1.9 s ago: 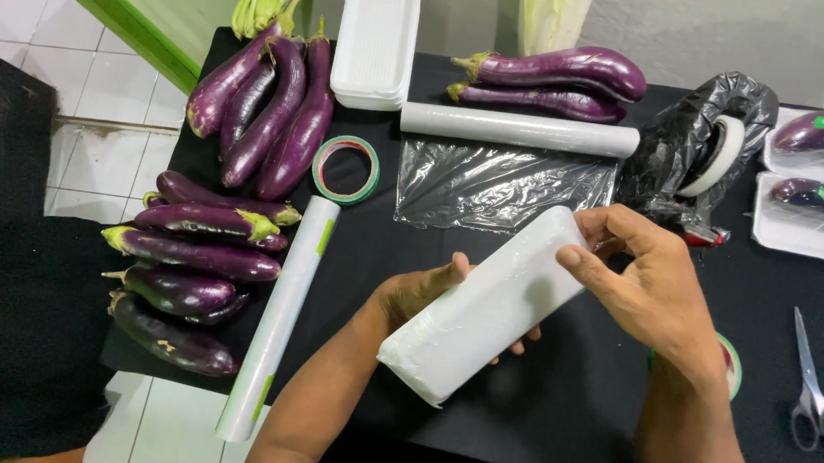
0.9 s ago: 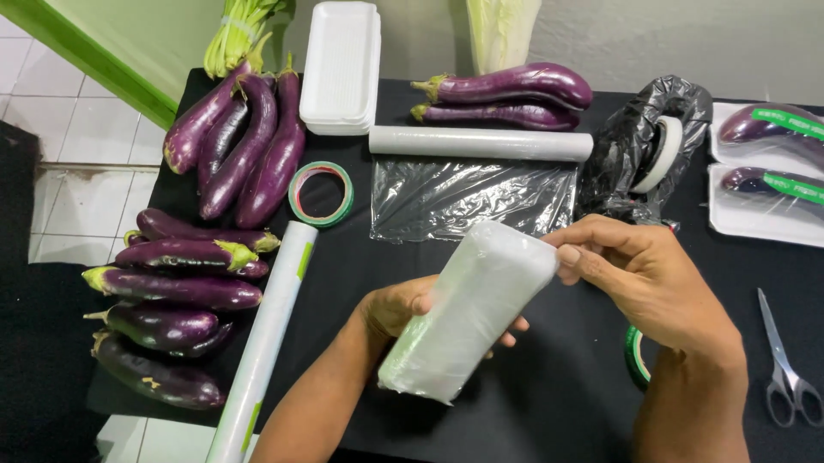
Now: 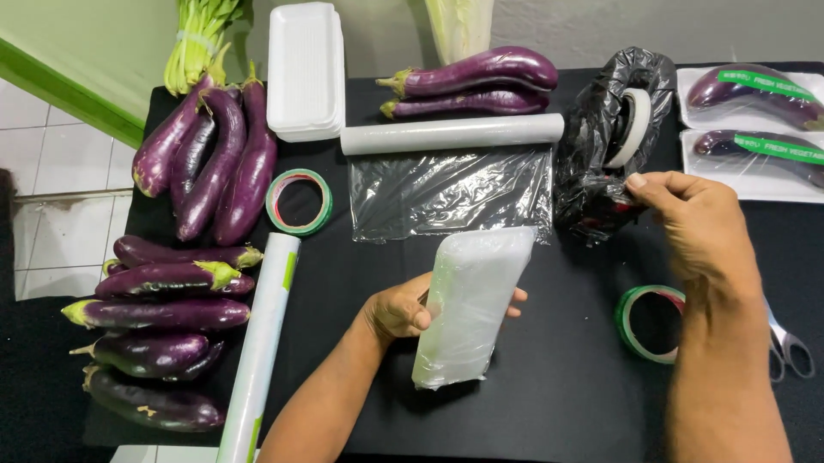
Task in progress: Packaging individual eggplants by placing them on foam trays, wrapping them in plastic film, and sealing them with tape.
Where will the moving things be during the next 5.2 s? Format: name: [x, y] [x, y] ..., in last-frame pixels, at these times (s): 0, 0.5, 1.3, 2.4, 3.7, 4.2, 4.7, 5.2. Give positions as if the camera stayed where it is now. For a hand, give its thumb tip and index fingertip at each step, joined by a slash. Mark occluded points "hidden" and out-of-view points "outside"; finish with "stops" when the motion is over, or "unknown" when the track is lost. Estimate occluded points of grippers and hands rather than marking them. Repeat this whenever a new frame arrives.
film-wrapped foam tray with eggplant: [470, 306] [471, 300] [475, 300] [474, 300] [472, 295] [454, 280] [450, 269] [445, 265]
left hand: [425, 325]/[509, 275] [432, 319]/[510, 271] [441, 317]/[511, 276] [456, 289]/[524, 291] [434, 247]/[515, 266] [409, 229]/[497, 249] [405, 228]/[482, 234] [397, 222]/[473, 226]
right hand: [630, 181]/[630, 184] [657, 161]/[641, 169] [618, 202]/[613, 225] [568, 269]/[555, 280] [523, 262]/[544, 249] [632, 180]/[630, 182] [657, 170]/[654, 176] [627, 205]/[628, 224]

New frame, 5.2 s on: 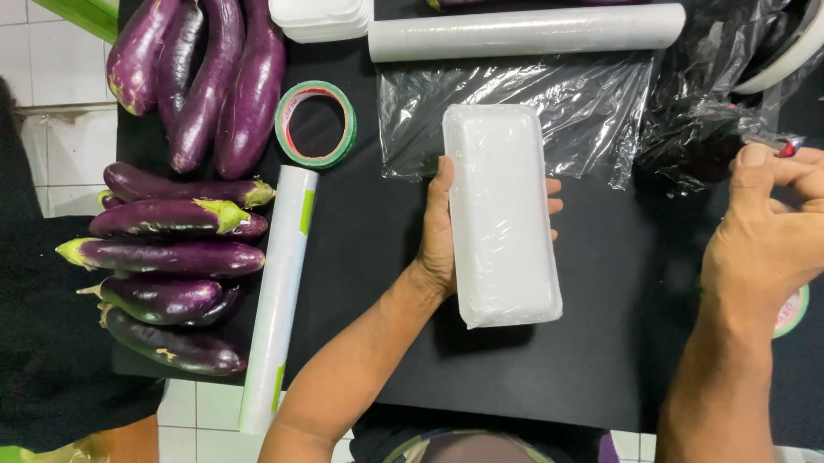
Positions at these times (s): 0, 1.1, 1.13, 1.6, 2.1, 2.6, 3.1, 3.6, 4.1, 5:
film-wrapped foam tray with eggplant: [501, 216] [513, 222] [513, 223] [510, 226] [513, 225] [520, 230] [502, 223] [505, 220] stops
left hand: [443, 159]/[541, 167] [460, 167]/[570, 204] [462, 167]/[569, 201] [470, 167]/[561, 194] [485, 180]/[557, 203] [488, 180]/[565, 190] [447, 169]/[548, 176] stops
right hand: [762, 145]/[753, 172] [549, 260]/[544, 256] [545, 260]/[541, 255] [520, 264]/[481, 182] [517, 240]/[540, 208] [515, 233]/[566, 220] outside/[800, 113] outside/[823, 91] [744, 152]/[724, 173] [507, 294]/[513, 298]

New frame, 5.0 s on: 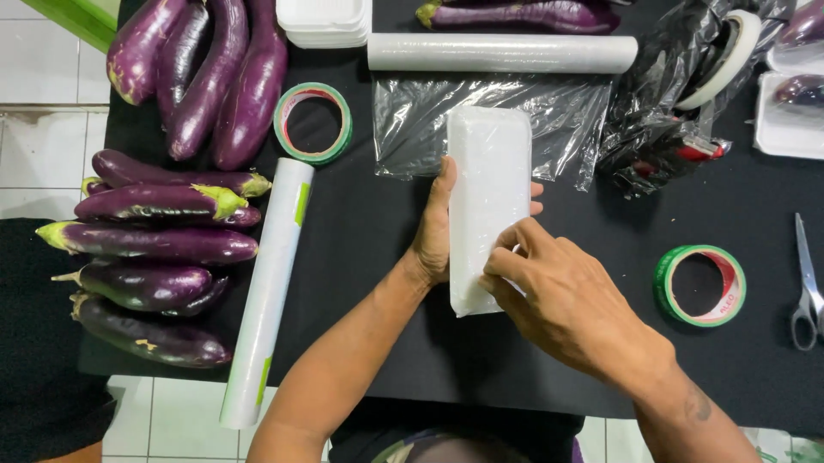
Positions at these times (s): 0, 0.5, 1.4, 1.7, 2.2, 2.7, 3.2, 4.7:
film-wrapped foam tray with eggplant: [489, 208] [490, 209] [488, 208] [482, 206] [469, 196] [466, 195] [473, 205] [500, 235]
left hand: [441, 161]/[527, 174] [442, 164]/[529, 175] [439, 161]/[533, 189] [429, 155]/[517, 167] [401, 148]/[503, 156] [407, 149]/[498, 149] [419, 151]/[507, 169] [416, 186]/[409, 170]
right hand: [492, 278]/[498, 281] [493, 274]/[517, 283] [474, 292]/[550, 283] [560, 241]/[569, 225] [497, 291]/[527, 238] [523, 273]/[533, 270] [539, 285]/[540, 284] [676, 225]/[656, 221]

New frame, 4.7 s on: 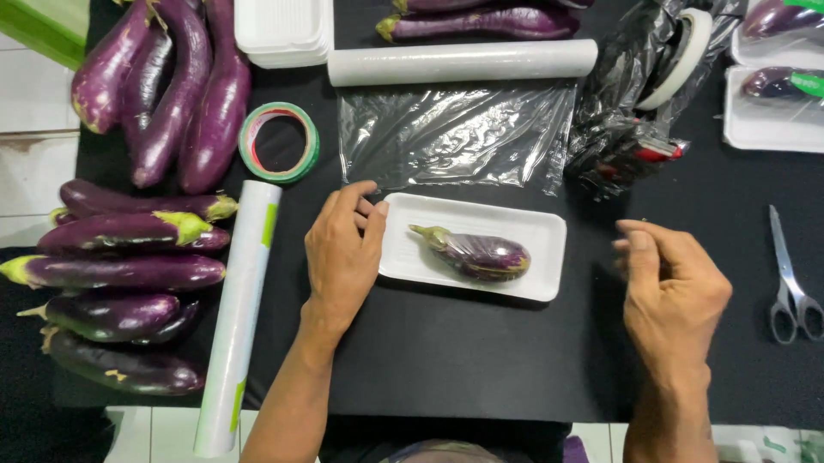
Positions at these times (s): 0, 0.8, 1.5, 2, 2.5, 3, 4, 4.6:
green printed tape roll: hidden [539, 151] [527, 127] [528, 131] [518, 128] [511, 124] [528, 158] [534, 162]
left hand: [381, 203]/[375, 188] [553, 222]/[578, 27] [478, 184]/[565, 42] [458, 178]/[569, 60] [448, 180]/[559, 61] [447, 160]/[547, 61] [505, 221]/[573, 88] [496, 229]/[591, 104]
right hand: [640, 230]/[622, 227] [578, 205]/[558, 177] [535, 188]/[574, 136] [528, 198]/[584, 130] [522, 188]/[571, 129] [516, 186]/[558, 134] [609, 163]/[605, 176] [601, 149]/[606, 155]

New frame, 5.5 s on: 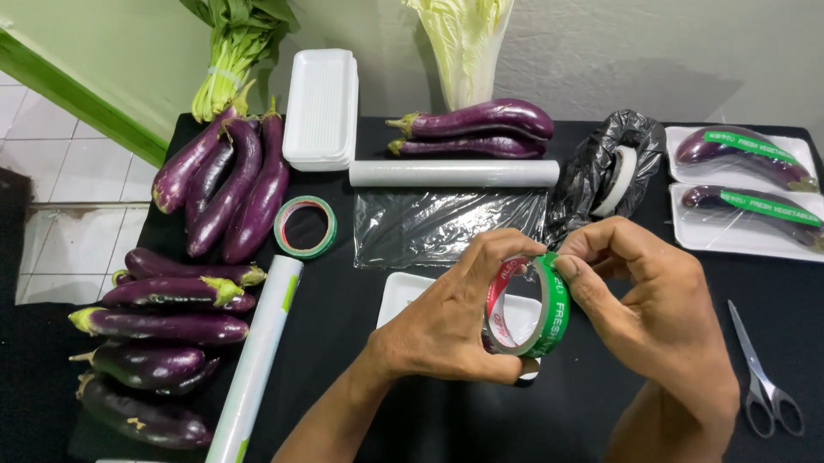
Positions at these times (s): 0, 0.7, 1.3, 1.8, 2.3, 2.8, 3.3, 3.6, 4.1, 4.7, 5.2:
green printed tape roll: [525, 305] [504, 357] [493, 347] [481, 351] [497, 382] [485, 425] [484, 461] outside outside [476, 438] [477, 448]
scissors: [758, 378] [758, 378] [758, 378] [758, 378] [758, 378] [758, 378] [758, 378] [758, 378] [758, 378] [764, 380] [772, 392]
left hand: [527, 370]/[541, 251] [514, 412]/[516, 311] [510, 395]/[499, 313] [506, 397]/[485, 307] [517, 436]/[504, 317] outside/[506, 378] outside/[513, 390] outside/[532, 406] outside/[524, 394] outside/[506, 362] outside/[507, 372]
right hand: [560, 263]/[564, 265] [615, 291]/[619, 292] [621, 316]/[640, 301] [645, 330]/[659, 316] [640, 293]/[657, 283] [569, 266]/[573, 270] [547, 283]/[554, 291] [551, 287]/[559, 297] [548, 300]/[554, 284] [773, 394]/[782, 380] [755, 431]/[784, 406]

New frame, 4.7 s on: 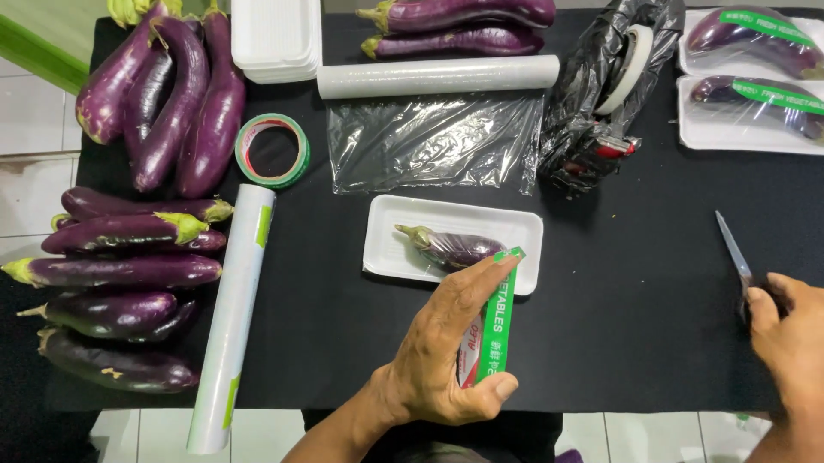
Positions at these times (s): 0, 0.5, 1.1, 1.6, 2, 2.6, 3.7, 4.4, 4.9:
green printed tape roll: [479, 347] [480, 360] [465, 370] [461, 352] [454, 345] [456, 337] [469, 312] [617, 275] [617, 275]
scissors: [748, 279] [755, 289] [722, 309] [632, 310] [563, 333] [561, 323] [643, 287] stops
strip of green printed tape: hidden hidden hidden hidden hidden hidden [476, 208] [479, 267] [488, 295]
left hand: [507, 382]/[510, 267] [521, 388]/[511, 278] [509, 401]/[495, 285] [502, 376]/[491, 271] [499, 367]/[485, 263] [496, 359]/[495, 253] [512, 353]/[478, 230] [400, 350]/[445, 227] [447, 370]/[469, 284]
right hand: [755, 292]/[763, 278] [733, 327]/[763, 302] [743, 334]/[749, 307] [645, 345]/[640, 296] [581, 398]/[565, 321] [618, 351]/[569, 305] [486, 367]/[474, 352] [527, 236]/[468, 284] [541, 270]/[537, 285]

